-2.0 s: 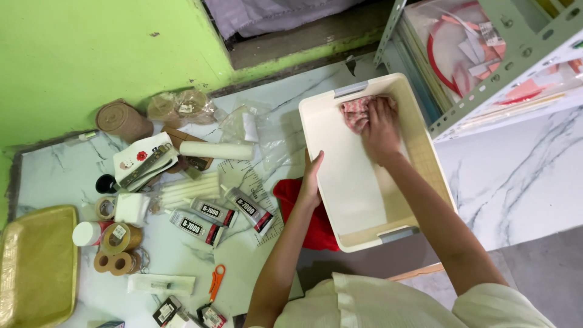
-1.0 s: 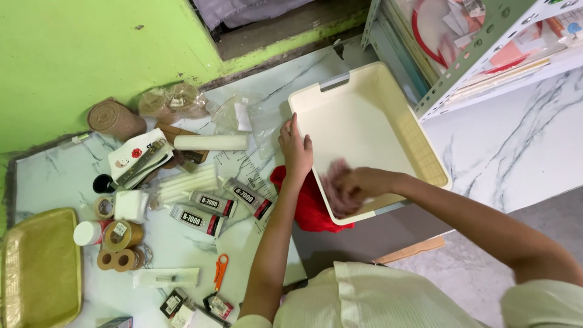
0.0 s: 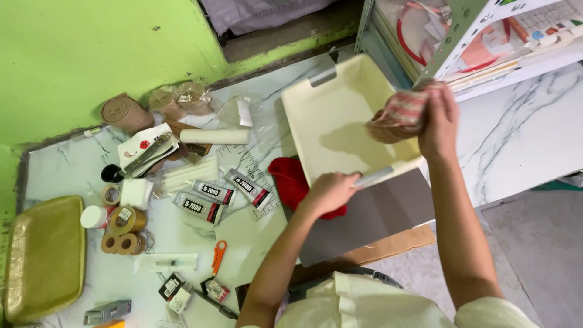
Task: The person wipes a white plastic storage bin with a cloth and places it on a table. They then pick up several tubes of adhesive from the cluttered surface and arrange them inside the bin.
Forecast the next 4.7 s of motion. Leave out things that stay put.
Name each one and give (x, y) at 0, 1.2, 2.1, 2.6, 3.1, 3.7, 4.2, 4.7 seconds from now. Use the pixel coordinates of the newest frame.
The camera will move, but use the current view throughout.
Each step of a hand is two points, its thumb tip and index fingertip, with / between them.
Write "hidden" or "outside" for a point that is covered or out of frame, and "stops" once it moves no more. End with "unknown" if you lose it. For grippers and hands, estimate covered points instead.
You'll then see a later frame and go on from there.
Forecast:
white plastic storage bin: (351, 126) (265, 166) (194, 167) (213, 153) (204, 159) (176, 174) (201, 157) (298, 86)
pink zigzag cloth: (401, 115) (283, 120) (284, 100) (327, 114) (211, 183) (237, 191) (280, 176) (362, 160)
left hand: (357, 189)/(354, 184) (259, 202)/(264, 199) (154, 242)/(162, 221) (165, 217)/(174, 201) (224, 227)/(205, 203) (189, 239)/(186, 224) (233, 214)/(228, 202) (330, 163)/(338, 138)
right hand: (435, 92)/(429, 86) (253, 164)/(272, 114) (282, 110)/(278, 101) (313, 125)/(313, 112) (212, 237)/(208, 179) (236, 222)/(232, 187) (281, 174)/(273, 164) (384, 128)/(359, 126)

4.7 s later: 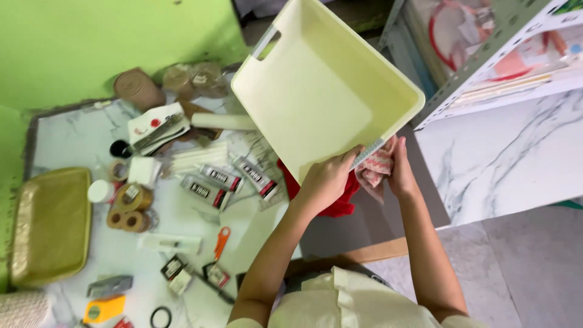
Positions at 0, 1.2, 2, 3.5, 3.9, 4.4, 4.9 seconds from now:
white plastic storage bin: (326, 91) (317, 99) (316, 87) (300, 82) stops
pink zigzag cloth: (377, 168) (384, 126) hidden (240, 216) (198, 240) (192, 232) (192, 232)
B-7000 adhesive tube: (205, 192) (205, 192) (205, 192) (205, 192) (205, 192) (167, 192) (179, 185)
B-7000 adhesive tube: (256, 178) (256, 178) (256, 178) (256, 178) (256, 178) (213, 185) (187, 185)
left hand: (346, 170)/(357, 145) (288, 139)/(279, 132) (297, 125)/(295, 127) (221, 220)/(213, 209) (179, 241)/(172, 230) (170, 201)/(162, 199) (179, 184)/(170, 183)
right hand: (404, 137)/(377, 132) (380, 75)/(377, 91) (326, 118)/(329, 117) (241, 215)/(239, 205) (211, 213)/(204, 195) (214, 197)/(212, 170) (174, 189)/(183, 181)

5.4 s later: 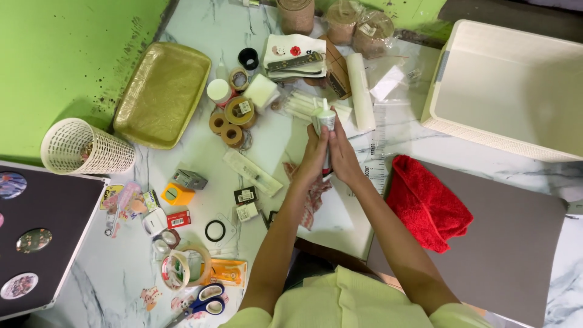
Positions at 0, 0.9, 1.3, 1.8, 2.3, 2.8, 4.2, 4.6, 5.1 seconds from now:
B-7000 adhesive tube: (319, 128) (313, 131) (305, 128) (327, 125) (428, 112) (469, 89) (463, 117) (456, 122) (463, 123)
B-7000 adhesive tube: (327, 128) (324, 131) (320, 127) (341, 128) (424, 117) (467, 88) (453, 120) (435, 128) (458, 132)
left hand: (323, 126)/(323, 122) (327, 127)/(329, 128) (313, 122)/(320, 124) (333, 111)/(342, 110) (435, 92)/(435, 95) (485, 67)/(472, 50) (449, 83)/(453, 70) (442, 89)/(447, 75) (326, 131)/(318, 116)
right hand: (328, 134)/(332, 112) (339, 129)/(335, 119) (333, 124)/(331, 118) (359, 128)/(357, 124) (448, 124)/(453, 118) (504, 72)/(494, 76) (435, 106)/(431, 108) (459, 96)/(459, 98) (345, 143)/(345, 139)

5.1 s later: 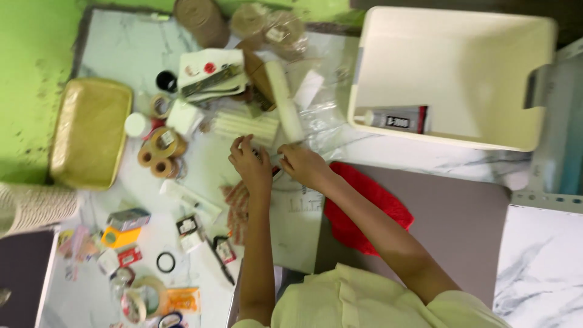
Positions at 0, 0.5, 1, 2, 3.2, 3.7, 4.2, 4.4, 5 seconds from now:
B-7000 adhesive tube: (265, 160) (282, 151) (394, 107) (399, 109) (483, 119) (468, 106) (472, 100) (467, 104) (467, 103)
left hand: (263, 149)/(251, 136) (282, 148)/(269, 140) (383, 109)/(376, 81) (394, 118)/(389, 98) (474, 100)/(448, 101) (456, 80)/(433, 103) (435, 102)/(444, 87) (429, 106)/(446, 89) (430, 116)/(447, 91)
right hand: (280, 163)/(282, 156) (285, 166)/(282, 138) (401, 120)/(398, 93) (401, 98)/(399, 102) (517, 103)/(513, 92) (506, 93)/(500, 111) (503, 95)/(496, 108) (501, 97)/(496, 112) (471, 123)/(471, 122)

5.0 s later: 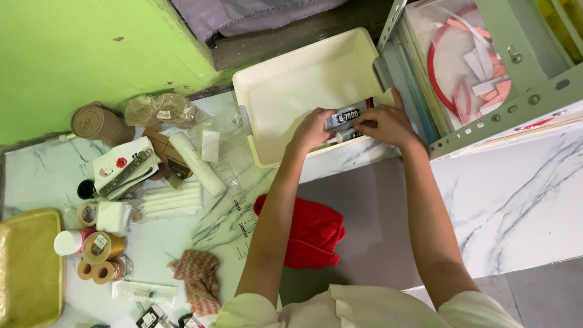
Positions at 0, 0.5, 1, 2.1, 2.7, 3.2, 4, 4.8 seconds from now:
B-7000 adhesive tube: (347, 116) (338, 123) (337, 120) (346, 117) (348, 116) (349, 111) (351, 118) (352, 128)
left hand: (333, 133)/(336, 111) (328, 132)/(334, 116) (326, 124)/(330, 112) (342, 133)/(342, 110) (343, 128)/(334, 107) (340, 130)/(337, 106) (344, 150)/(343, 133) (341, 127)/(351, 116)
right hand: (358, 129)/(359, 128) (363, 138)/(350, 126) (358, 135)/(345, 115) (370, 130)/(357, 105) (357, 133)/(350, 126) (358, 144)/(358, 137) (354, 117)/(346, 108) (361, 138)/(353, 134)

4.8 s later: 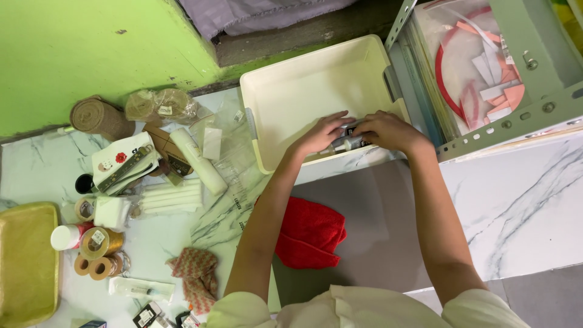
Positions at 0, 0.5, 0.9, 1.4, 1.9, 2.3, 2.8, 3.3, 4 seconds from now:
pink zigzag cloth: (196, 276) (196, 276) (196, 276) (178, 289) (206, 292) (196, 253) (232, 204) (201, 215) (198, 187)
B-7000 adhesive tube: (354, 130) (337, 134) stops
pack of white glue sticks: (170, 197) (170, 197) (170, 197) (170, 197) (170, 197) (170, 197) (170, 197) (177, 185) (193, 207)
left hand: (343, 129)/(354, 118) (315, 152)/(318, 139) (220, 260)/(215, 248) outside/(182, 327) (176, 324)/(171, 320) (147, 270)/(147, 259) (208, 230)/(214, 214) (158, 194)/(162, 198) (182, 205)/(187, 207)
right hand: (364, 141)/(356, 137) (332, 155)/(326, 141) (240, 262)/(227, 254) (175, 296)/(169, 291) (147, 276)/(159, 275) (194, 241)/(188, 228) (209, 219)/(214, 219) (155, 235)/(161, 217) (184, 174)/(175, 175)

